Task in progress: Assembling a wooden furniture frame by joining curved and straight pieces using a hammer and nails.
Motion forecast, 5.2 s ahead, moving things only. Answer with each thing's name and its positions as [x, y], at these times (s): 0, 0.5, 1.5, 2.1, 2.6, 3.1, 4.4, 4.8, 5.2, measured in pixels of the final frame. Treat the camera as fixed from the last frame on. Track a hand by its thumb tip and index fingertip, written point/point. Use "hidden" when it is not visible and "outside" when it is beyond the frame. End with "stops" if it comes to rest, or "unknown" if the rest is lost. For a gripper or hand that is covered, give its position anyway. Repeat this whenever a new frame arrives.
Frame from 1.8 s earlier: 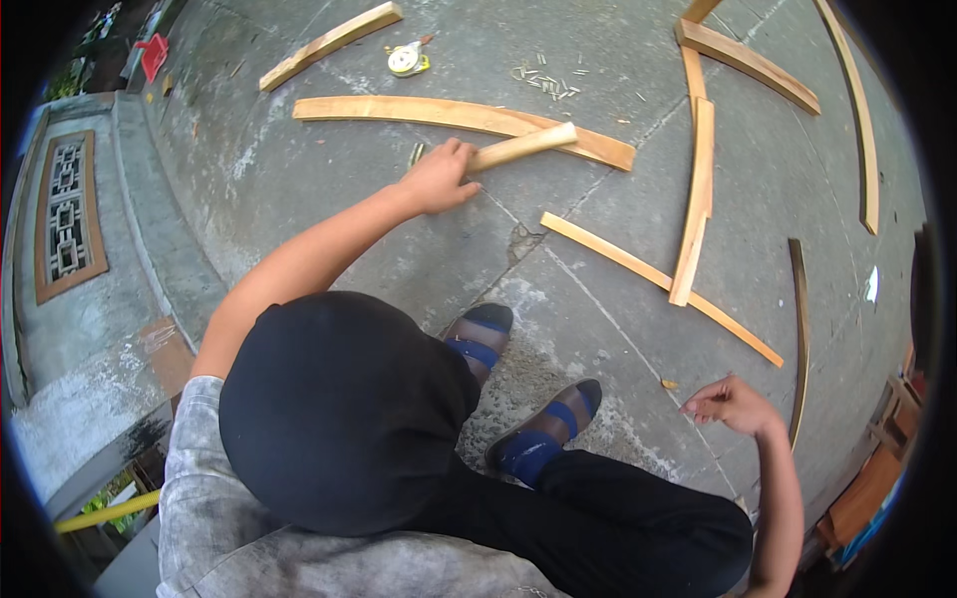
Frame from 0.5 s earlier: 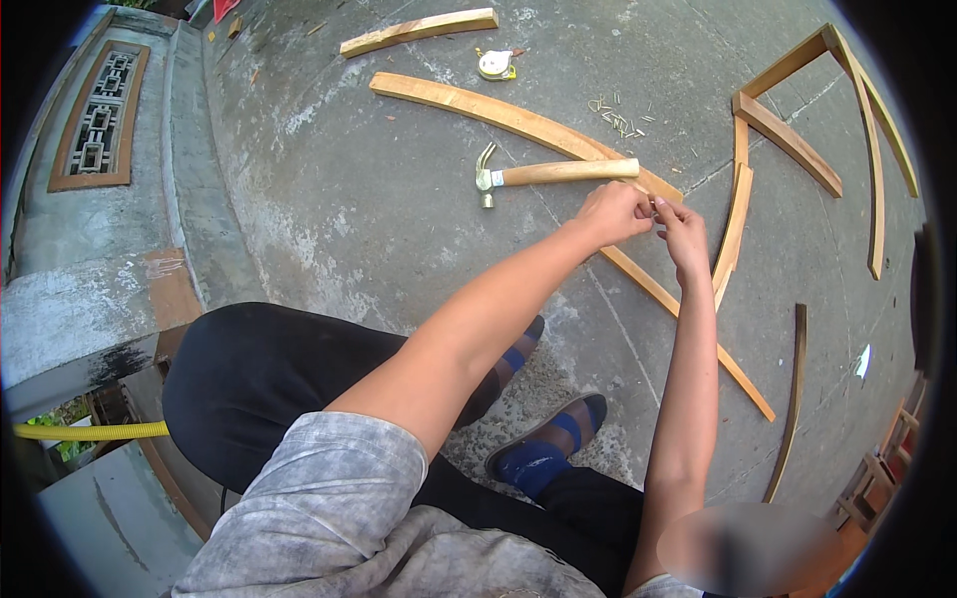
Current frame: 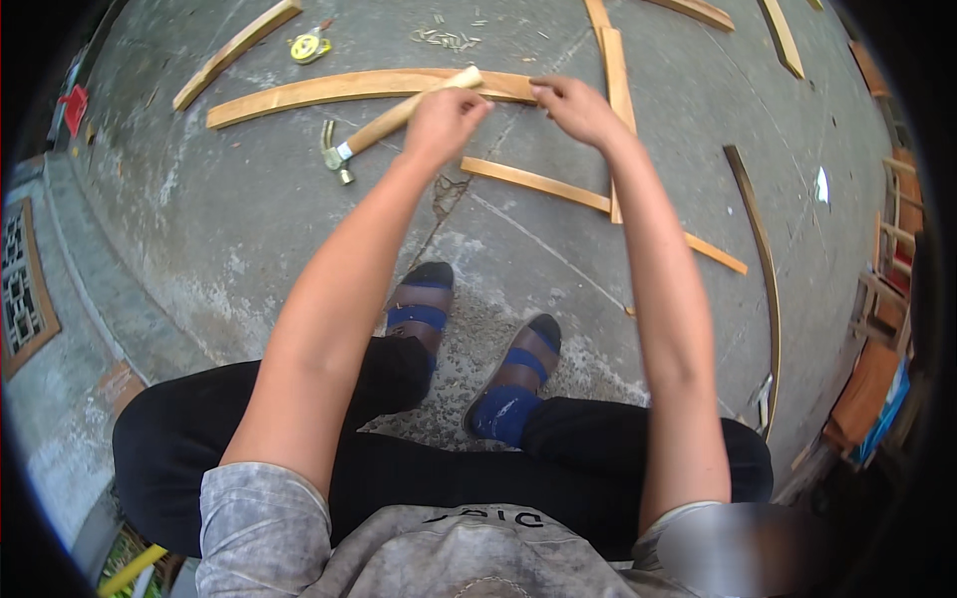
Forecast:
long wide wooden plank: [366, 84] [366, 84] [372, 92] [444, 82] stops
narrow wooden strip: [604, 203] [604, 203] [604, 203] [595, 217] [604, 226] [607, 213] [544, 225] [537, 222] [545, 226]
short flat wooden plank: [619, 112] [619, 112] [616, 106] [610, 116] [625, 139] [650, 156] [572, 122] [566, 123] [541, 133]
left hand: [496, 107]/[484, 107] [507, 116]/[498, 115] [374, 65]/[367, 67] [467, 53]/[458, 57] [531, 209]/[531, 200] [542, 169]/[538, 163] [461, 182]/[454, 181] [481, 190]/[474, 187] [482, 191]/[475, 189]
right hand: [540, 89]/[542, 84] [654, 224]/[656, 205] [600, 201]/[624, 187] [597, 215]/[621, 198] [619, 223]/[639, 205] [632, 241]/[653, 225] [541, 198]/[566, 182] [533, 200]/[563, 182] [526, 203]/[552, 175]

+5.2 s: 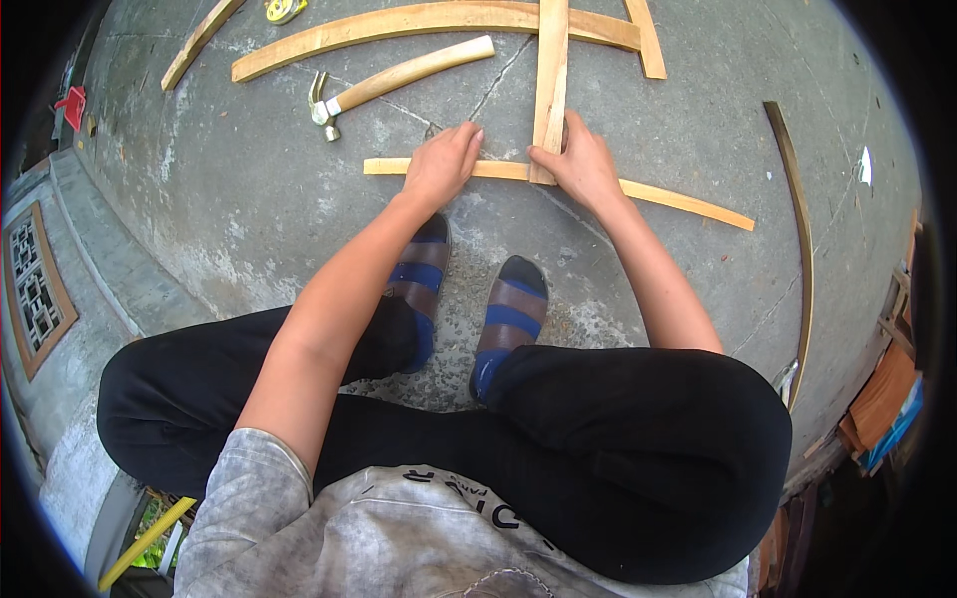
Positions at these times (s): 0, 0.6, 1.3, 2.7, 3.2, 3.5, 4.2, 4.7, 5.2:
claw hammer with wooden handle: [395, 76] [395, 76] [395, 76] [395, 76] [395, 76] [395, 76] [395, 76] [395, 79] [498, 52]
short flat wooden plank: [550, 72] [553, 71] [549, 76] [548, 70] [550, 52] stops
left hand: [484, 138]/[478, 135] [504, 129]/[502, 123] [546, 181]/[543, 157] [545, 187]/[541, 173] [548, 187]/[546, 174] [548, 187]/[544, 177] [550, 188]/[547, 177] [551, 193]/[551, 173] [553, 192]/[551, 181]
right hand: [536, 151]/[567, 119] [559, 124]/[578, 98] [568, 172]/[569, 167] [554, 184]/[559, 178] [558, 182]/[562, 176] [555, 181]/[566, 177] [552, 122]/[566, 106] [438, 85]/[410, 57] [545, 76]/[546, 40]

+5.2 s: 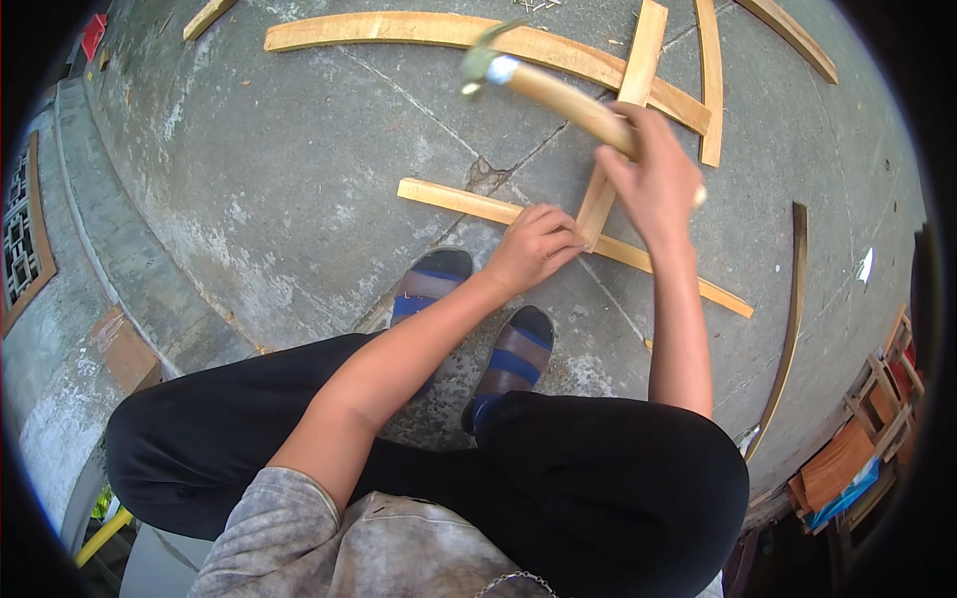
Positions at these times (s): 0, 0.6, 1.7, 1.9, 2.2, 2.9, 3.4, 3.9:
claw hammer with wooden handle: [576, 109] [750, 236] [740, 246] stops
right hand: [612, 146]/[625, 108] [736, 257]/[755, 255] [663, 237]/[666, 229] stops

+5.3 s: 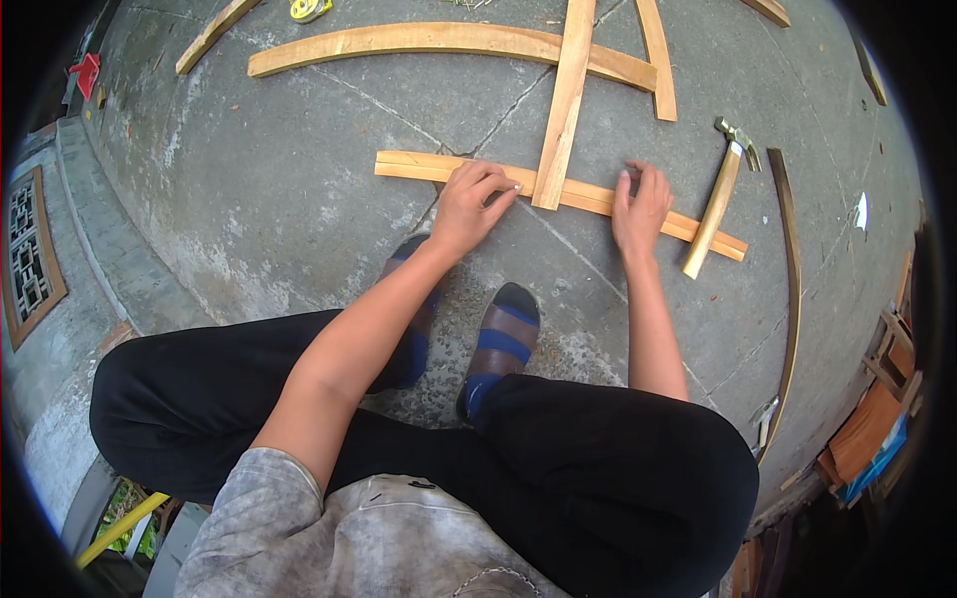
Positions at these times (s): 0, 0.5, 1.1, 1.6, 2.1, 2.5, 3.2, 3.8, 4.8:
narrow wooden strip: [568, 193] [555, 191] [551, 192] [537, 190] stops
small metal nail: [519, 187] [536, 196] [539, 201] hidden hidden hidden hidden hidden hidden
left hand: [518, 192]/[513, 186] [523, 201]/[518, 192] [525, 210]/[519, 199] [526, 207]/[519, 198] [526, 208]/[518, 198] [526, 207]/[519, 197] [525, 206]/[518, 197] [524, 205]/[531, 182] [525, 205]/[532, 180]
right hand: [626, 175]/[635, 162] [573, 169]/[603, 144] [560, 171]/[588, 169] [562, 163]/[581, 166] stops

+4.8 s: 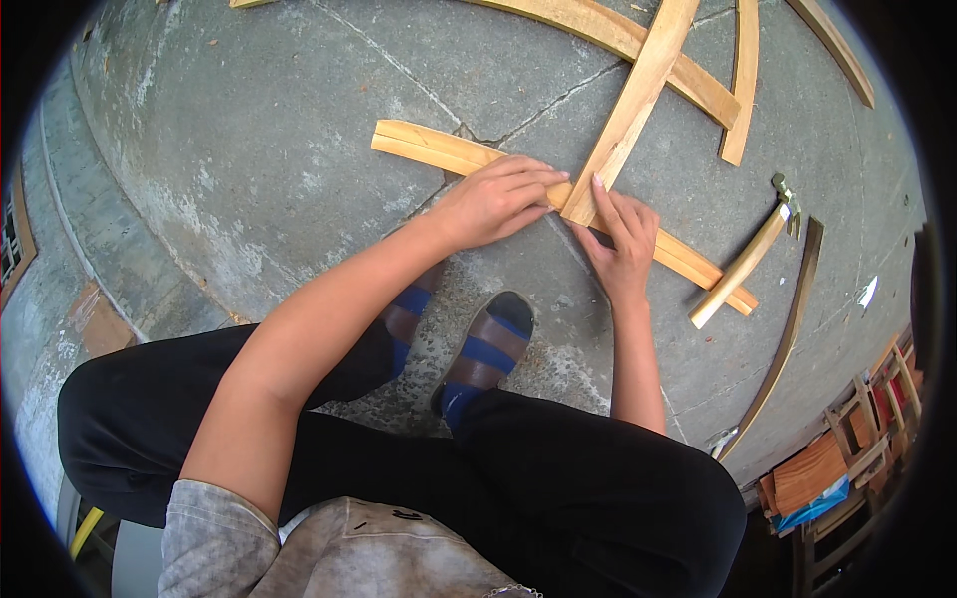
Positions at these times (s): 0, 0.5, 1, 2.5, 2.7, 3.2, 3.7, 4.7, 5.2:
narrow wooden strip: [562, 197] [564, 194] [574, 199] [578, 209] [580, 213] [583, 216] [605, 229] stops
left hand: [546, 211]/[561, 185] [545, 211]/[557, 189] [543, 216]/[557, 195] [539, 211]/[528, 198] [537, 205]/[526, 193] [543, 207]/[537, 194] [571, 222]/[576, 211] stops

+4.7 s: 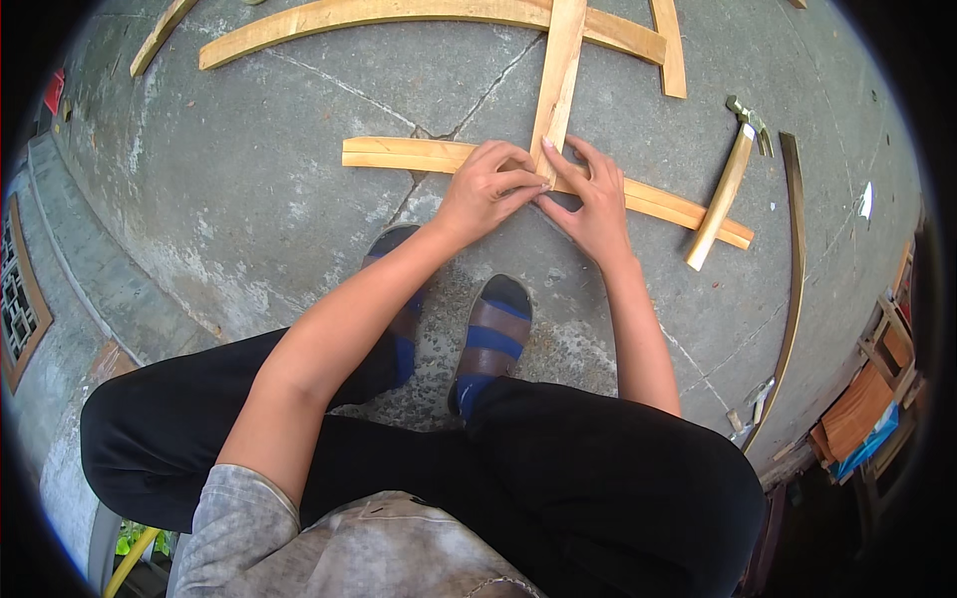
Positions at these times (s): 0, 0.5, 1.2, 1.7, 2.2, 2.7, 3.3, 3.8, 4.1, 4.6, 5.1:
claw hammer with wooden handle: [727, 187] [727, 187] [727, 187] [727, 187] [721, 186] [614, 256] [564, 257] [562, 265] [561, 265] [577, 247] [579, 228]

